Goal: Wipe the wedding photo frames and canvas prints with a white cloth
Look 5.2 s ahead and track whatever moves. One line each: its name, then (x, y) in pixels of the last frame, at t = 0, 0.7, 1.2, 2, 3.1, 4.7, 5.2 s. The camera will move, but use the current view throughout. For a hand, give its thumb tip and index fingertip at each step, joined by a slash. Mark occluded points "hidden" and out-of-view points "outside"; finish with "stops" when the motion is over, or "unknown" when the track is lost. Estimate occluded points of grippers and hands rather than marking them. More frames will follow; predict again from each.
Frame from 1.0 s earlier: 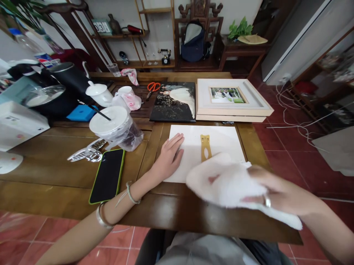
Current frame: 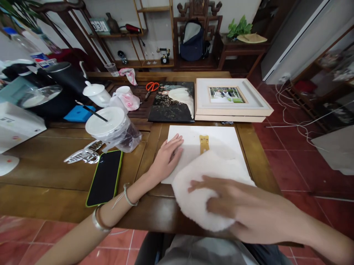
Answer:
white cloth: (209, 185) (202, 133) (261, 150) (206, 149) (240, 151) (246, 188) (224, 134)
right hand: (228, 210)/(210, 216) (204, 135)/(200, 135) (252, 140)/(249, 142) (207, 173)/(195, 176) (243, 171)/(232, 174) (272, 212)/(253, 212) (214, 148)/(204, 144)

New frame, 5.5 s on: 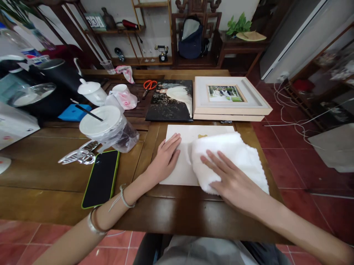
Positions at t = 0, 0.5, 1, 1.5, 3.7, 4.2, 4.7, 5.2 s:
white cloth: (228, 160) (236, 162) (216, 144) (221, 184) (250, 145) (224, 133) (227, 146) (226, 140)
right hand: (211, 183)/(212, 186) (236, 173)/(231, 176) (201, 163)/(195, 159) (244, 212)/(228, 216) (255, 149)/(250, 149) (238, 153)/(234, 159) (234, 171)/(225, 171) unknown

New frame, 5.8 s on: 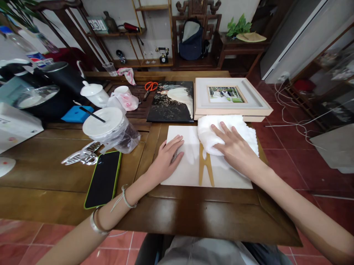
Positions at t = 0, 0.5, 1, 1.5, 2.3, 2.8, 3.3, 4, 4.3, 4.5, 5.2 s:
white cloth: (227, 135) (238, 175) (266, 131) (232, 146) (227, 127) (224, 158) (217, 163) (207, 170) (226, 153) (247, 135) (223, 132)
left hand: (182, 153)/(186, 143) (183, 153)/(187, 144) (182, 153)/(187, 143) (182, 153)/(186, 143) (182, 153)/(187, 143) (183, 153)/(187, 143) (182, 153)/(186, 143) (177, 147)/(183, 136) (183, 152)/(188, 143) stops
right hand: (229, 149)/(214, 148) (240, 202)/(226, 202) (281, 164)/(272, 169) (233, 167)/(222, 166) (234, 150)/(220, 145) (213, 180)/(208, 180) unknown

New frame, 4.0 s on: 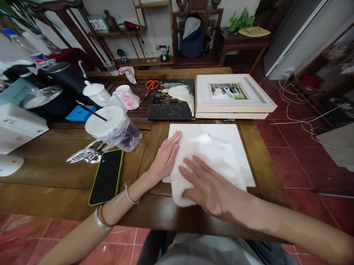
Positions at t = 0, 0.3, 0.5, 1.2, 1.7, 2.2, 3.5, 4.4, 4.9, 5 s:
white cloth: (208, 168) (227, 150) (249, 131) (224, 129) (276, 120) (238, 140) (232, 167) (232, 148) (235, 161) (236, 164)
left hand: (178, 144)/(184, 134) (184, 150)/(189, 141) (186, 152)/(189, 142) (185, 152)/(188, 142) (185, 153)/(189, 141) (185, 152)/(187, 138) stops

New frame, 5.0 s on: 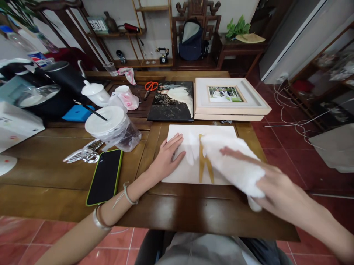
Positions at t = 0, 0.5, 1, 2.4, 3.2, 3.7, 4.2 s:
white cloth: (233, 163) (217, 142) hidden (230, 183) (192, 130) (237, 136) (275, 151)
right hand: (252, 182)/(241, 192) (214, 159)/(201, 156) unknown

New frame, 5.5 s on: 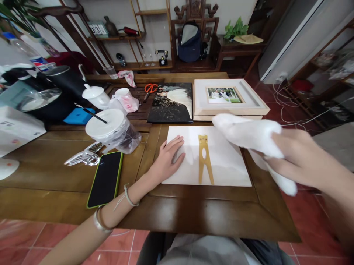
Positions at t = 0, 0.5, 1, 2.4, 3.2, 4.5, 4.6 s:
white cloth: (252, 138) (225, 145) (251, 177) (219, 135) hidden hidden (252, 131)
left hand: (183, 154)/(187, 143) (183, 154)/(186, 143) (183, 154)/(186, 143) (179, 148)/(186, 141) (181, 153)/(187, 143) unknown
right hand: (264, 151)/(266, 157) (222, 167)/(210, 166) (244, 187)/(241, 185) (225, 155)/(213, 152) unknown

